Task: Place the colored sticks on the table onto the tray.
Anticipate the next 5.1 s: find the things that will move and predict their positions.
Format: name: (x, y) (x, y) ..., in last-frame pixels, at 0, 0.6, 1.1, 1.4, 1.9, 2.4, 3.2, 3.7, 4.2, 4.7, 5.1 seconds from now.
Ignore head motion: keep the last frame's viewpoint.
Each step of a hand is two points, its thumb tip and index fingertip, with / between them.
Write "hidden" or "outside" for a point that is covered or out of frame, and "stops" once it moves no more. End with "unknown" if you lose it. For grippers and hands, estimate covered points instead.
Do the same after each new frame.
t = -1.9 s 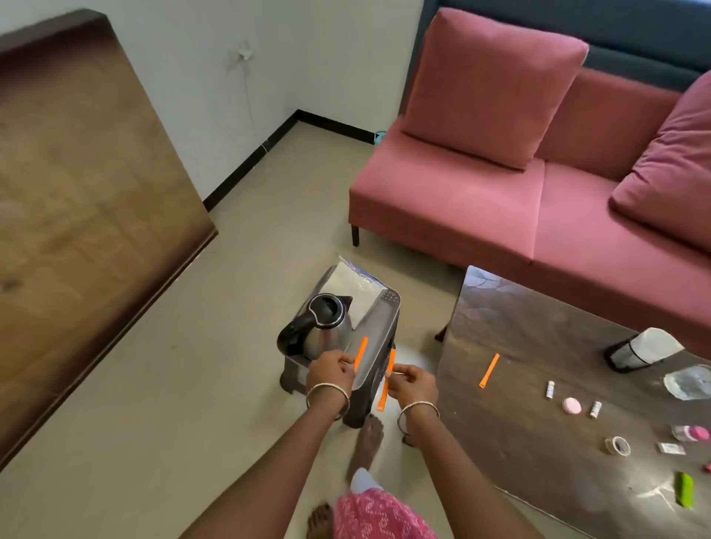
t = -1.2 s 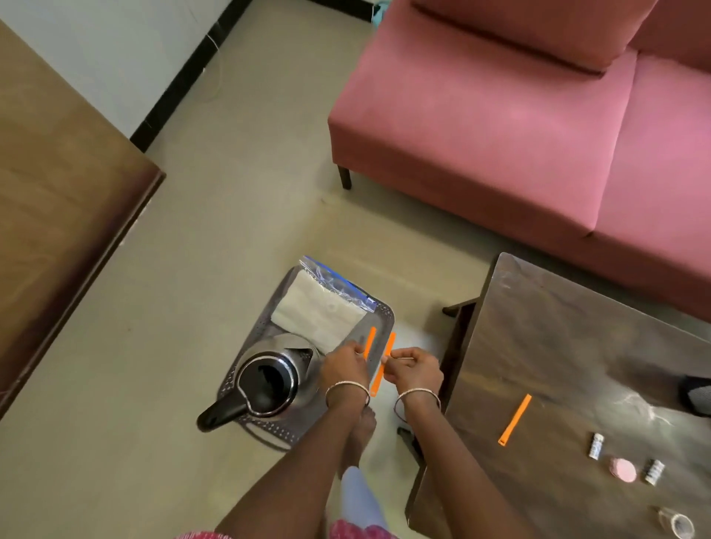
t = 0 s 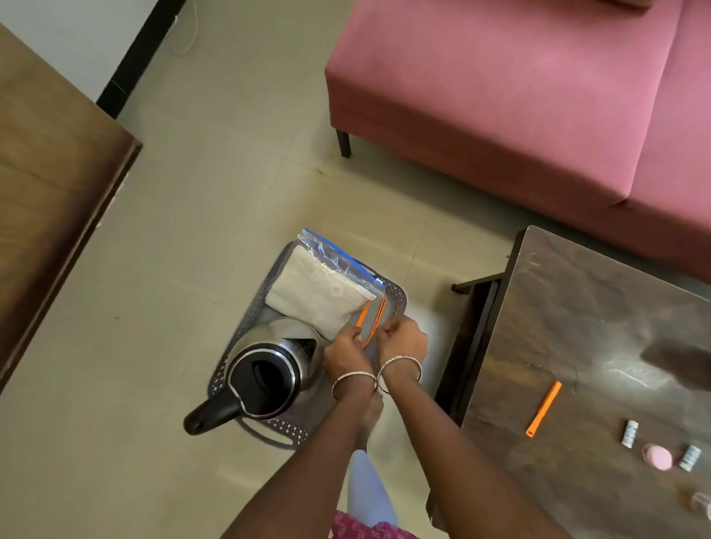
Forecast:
orange bag clip: (543, 409) (543, 409) (543, 409) (543, 409) (543, 409) (547, 400) (635, 463) (704, 536) outside outside outside
left hand: (358, 339)/(363, 334) (386, 471)/(393, 469) outside outside outside/(612, 537) (579, 420)/(566, 419) (679, 470)/(675, 464) outside outside outside outside
right hand: (387, 333)/(383, 332) (439, 508)/(439, 514) outside outside outside outside outside outside outside outside outside

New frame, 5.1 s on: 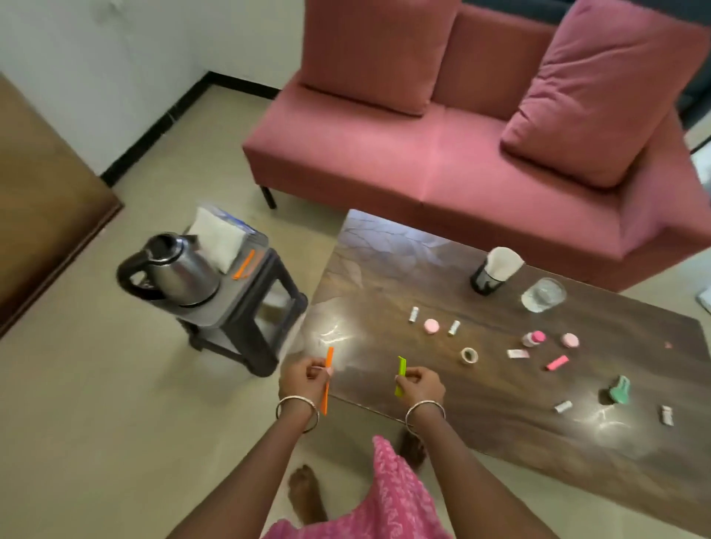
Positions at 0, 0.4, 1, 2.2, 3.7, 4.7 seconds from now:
orange bag clip: (327, 380) (234, 361) (221, 270) (254, 262) hidden hidden
green bag clip: (401, 376) (314, 354) (268, 291) (270, 285) (247, 258) (248, 259)
left hand: (331, 371)/(329, 368) (237, 354)/(233, 350) (214, 272)/(217, 268) (241, 261)/(245, 264) (221, 271)/(225, 270) (299, 316)/(308, 314)
right hand: (397, 381)/(400, 375) (307, 360)/(311, 353) (261, 288)/(267, 285) (263, 279)/(268, 278) (250, 249)/(253, 255) (350, 340)/(341, 338)

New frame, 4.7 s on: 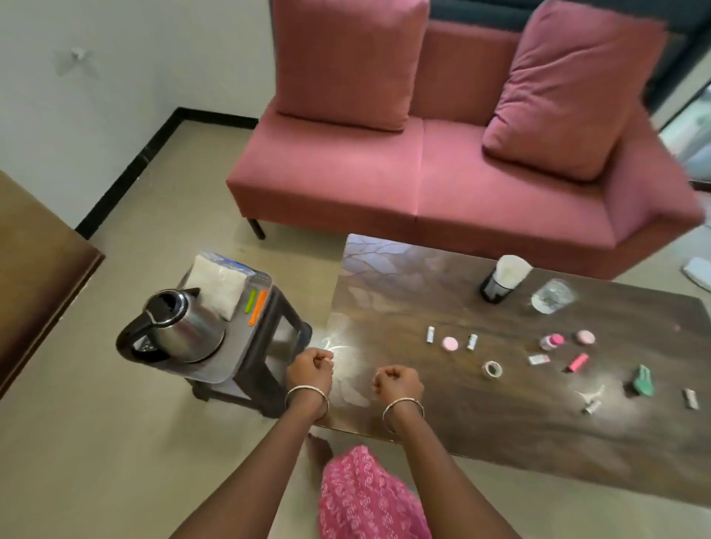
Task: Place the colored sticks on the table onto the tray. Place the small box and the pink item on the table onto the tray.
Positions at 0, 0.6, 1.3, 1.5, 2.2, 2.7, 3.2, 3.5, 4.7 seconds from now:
pink bag clip: (578, 362) (578, 362) (578, 362) (578, 360) (574, 378) (535, 381) (420, 401) (337, 401) (251, 297)
small white and pink box: (539, 359) (539, 359) (539, 359) (539, 359) (542, 363) (486, 375) (354, 398) (272, 408) (214, 338)
left hand: (326, 364)/(336, 360) (485, 366)/(495, 365) (546, 346)/(554, 348) (539, 351)/(539, 353) (545, 368)/(537, 362) (489, 386)/(484, 378) (363, 411)/(354, 404) (277, 418)/(271, 417) (212, 343)/(212, 341)
right hand: (381, 379)/(373, 379) (546, 411)/(540, 406) (597, 371)/(590, 368) (576, 355)/(578, 363) (571, 372)/(579, 380) (532, 382)/(537, 383) (411, 407)/(418, 410) (329, 412)/(336, 414) (247, 295)/(249, 298)

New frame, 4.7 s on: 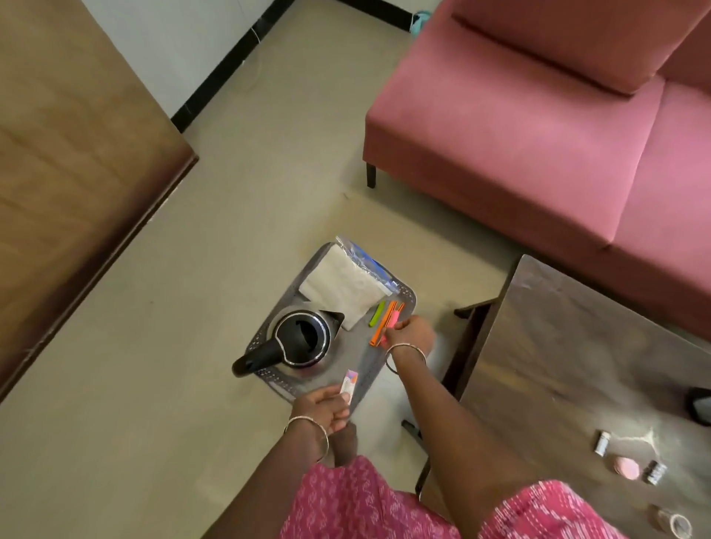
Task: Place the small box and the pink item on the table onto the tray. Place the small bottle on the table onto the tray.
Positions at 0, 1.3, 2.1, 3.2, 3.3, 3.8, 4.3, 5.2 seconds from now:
small white and pink box: (349, 387) (359, 346) (361, 337) stops
left hand: (349, 400)/(345, 390) (359, 354)/(355, 347) (340, 360)/(343, 345) (506, 532)/outside outside outside outside outside
right hand: (392, 327)/(393, 330) (415, 387)/(415, 387) (406, 413)/(408, 411) outside outside outside outside outside

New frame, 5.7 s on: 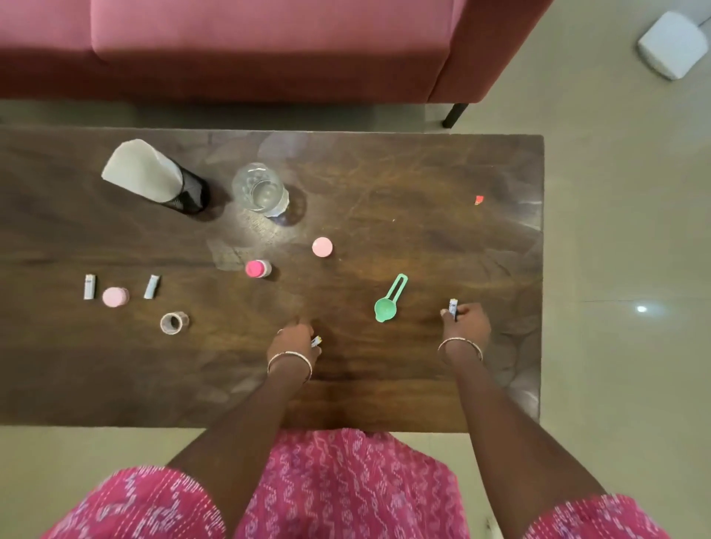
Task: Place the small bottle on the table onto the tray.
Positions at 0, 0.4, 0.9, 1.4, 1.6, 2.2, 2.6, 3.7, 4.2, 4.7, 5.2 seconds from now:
small white battery-like cylinder: (315, 342) (318, 339) (283, 362) (92, 460) outside outside outside outside outside outside outside
small white battery-like cylinder: (453, 308) (449, 303) (371, 349) (135, 436) outside outside outside outside outside outside outside
left hand: (317, 349)/(309, 335) (314, 342)/(312, 336) (280, 373)/(282, 359) (101, 469)/(86, 463) outside outside outside outside outside outside outside
right hand: (444, 311)/(455, 313) (441, 306)/(451, 310) (364, 358)/(372, 356) (137, 452)/(143, 435) (4, 513)/(9, 497) outside outside outside outside outside outside

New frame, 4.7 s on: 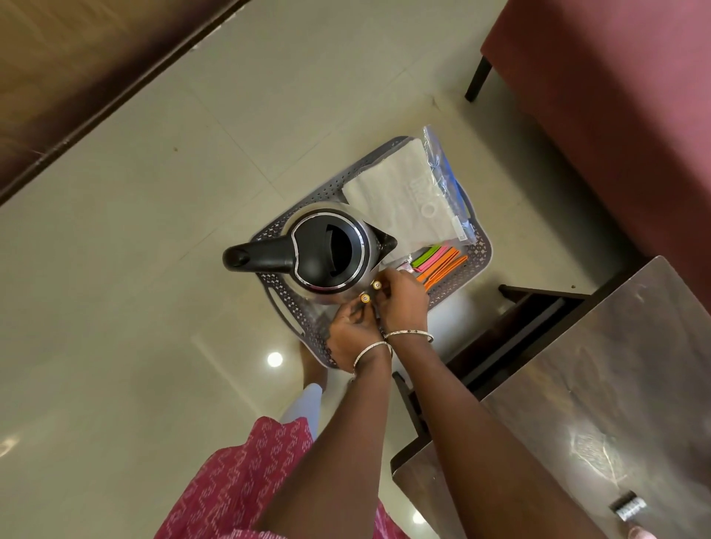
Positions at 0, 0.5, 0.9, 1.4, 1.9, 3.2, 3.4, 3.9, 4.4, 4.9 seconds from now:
left hand: (367, 298)/(362, 292) (371, 301)/(366, 292) (370, 304)/(362, 295) (367, 304)/(365, 296) (368, 304)/(367, 297) (373, 307)/(372, 299) (366, 322)/(368, 312) (408, 391)/(424, 391) outside outside
right hand: (381, 290)/(377, 284) (382, 290)/(380, 283) (385, 299)/(389, 286) (384, 297)/(390, 291) (377, 297)/(383, 295) (378, 309)/(374, 304) (388, 314)/(382, 305) (462, 428)/(449, 416) outside outside

